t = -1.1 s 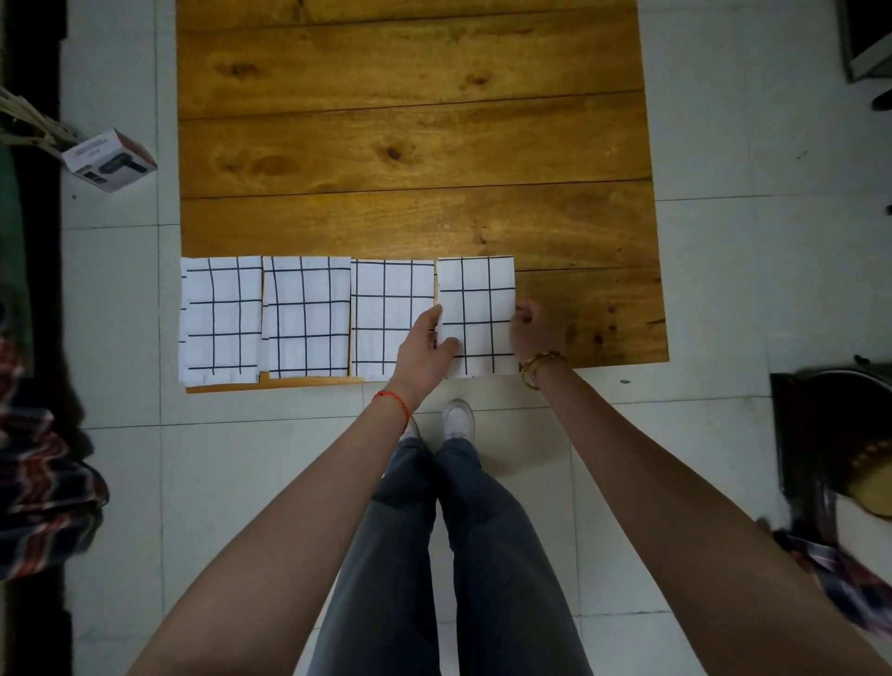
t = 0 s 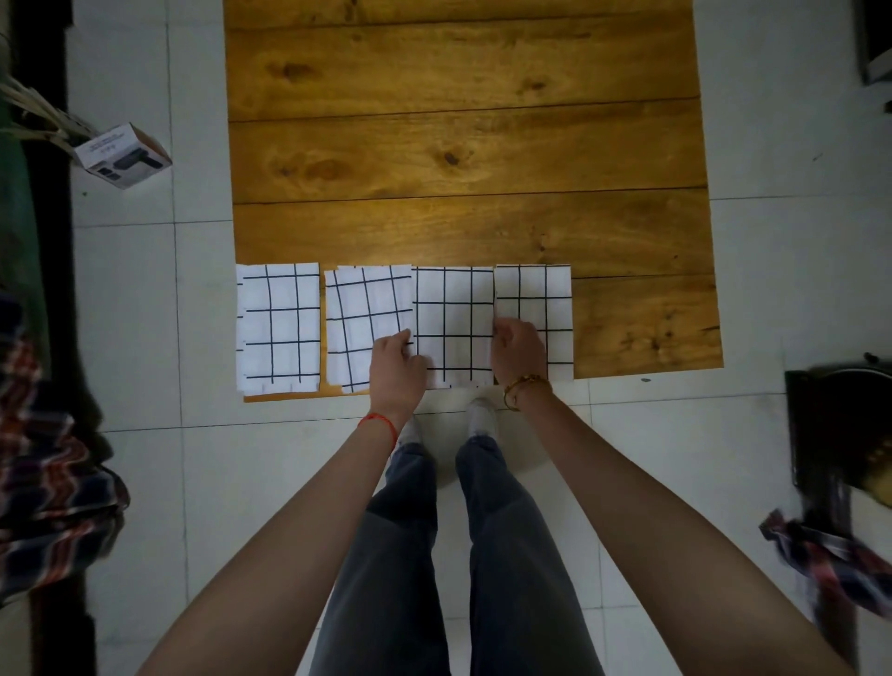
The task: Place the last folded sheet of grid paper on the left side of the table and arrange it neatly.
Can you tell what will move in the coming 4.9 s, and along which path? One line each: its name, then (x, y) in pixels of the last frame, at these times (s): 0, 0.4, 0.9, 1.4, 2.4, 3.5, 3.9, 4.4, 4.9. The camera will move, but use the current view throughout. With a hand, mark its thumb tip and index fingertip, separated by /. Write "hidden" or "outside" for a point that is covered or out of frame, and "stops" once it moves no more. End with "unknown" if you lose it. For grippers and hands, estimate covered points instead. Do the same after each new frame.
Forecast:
left hand: (412, 357)/(406, 332) (362, 349)/(360, 326) (331, 352)/(338, 334) (276, 354)/(270, 328) (258, 367)/(246, 336) (341, 378)/(339, 325) (410, 381)/(413, 329) (473, 379)/(481, 327) (489, 389)/(497, 337)
right hand: (499, 334)/(487, 327) (464, 319)/(454, 310) (417, 323)/(412, 316) (357, 318)/(352, 309) (328, 342)/(331, 320) (427, 358)/(440, 320) (485, 358)/(494, 321) (562, 353)/(575, 320) (567, 354)/(578, 319)

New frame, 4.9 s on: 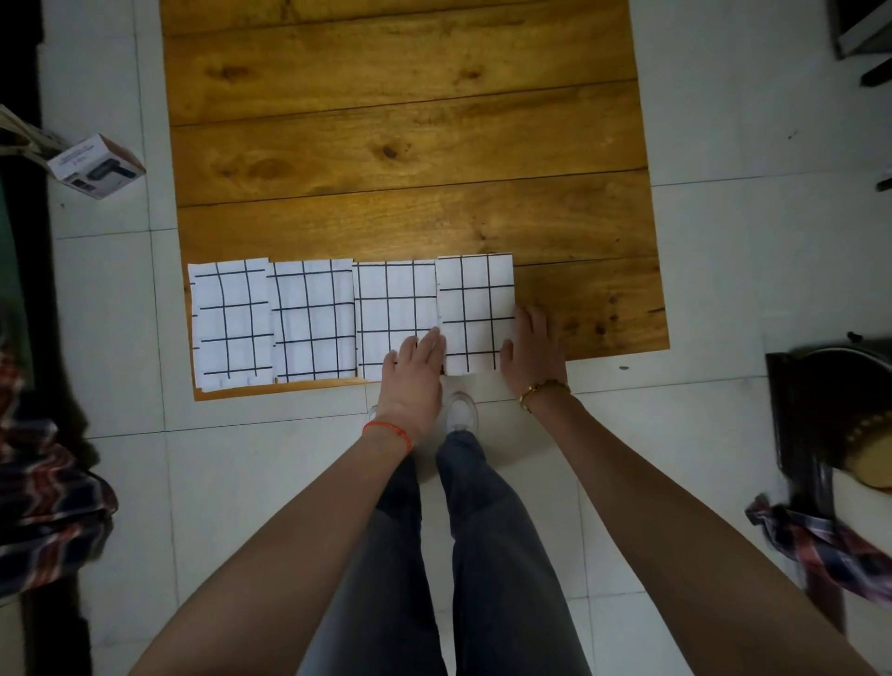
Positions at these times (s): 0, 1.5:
left hand: (431, 378)/(438, 326) (235, 381)/(227, 348)
right hand: (509, 340)/(520, 305) (489, 335)/(500, 311)

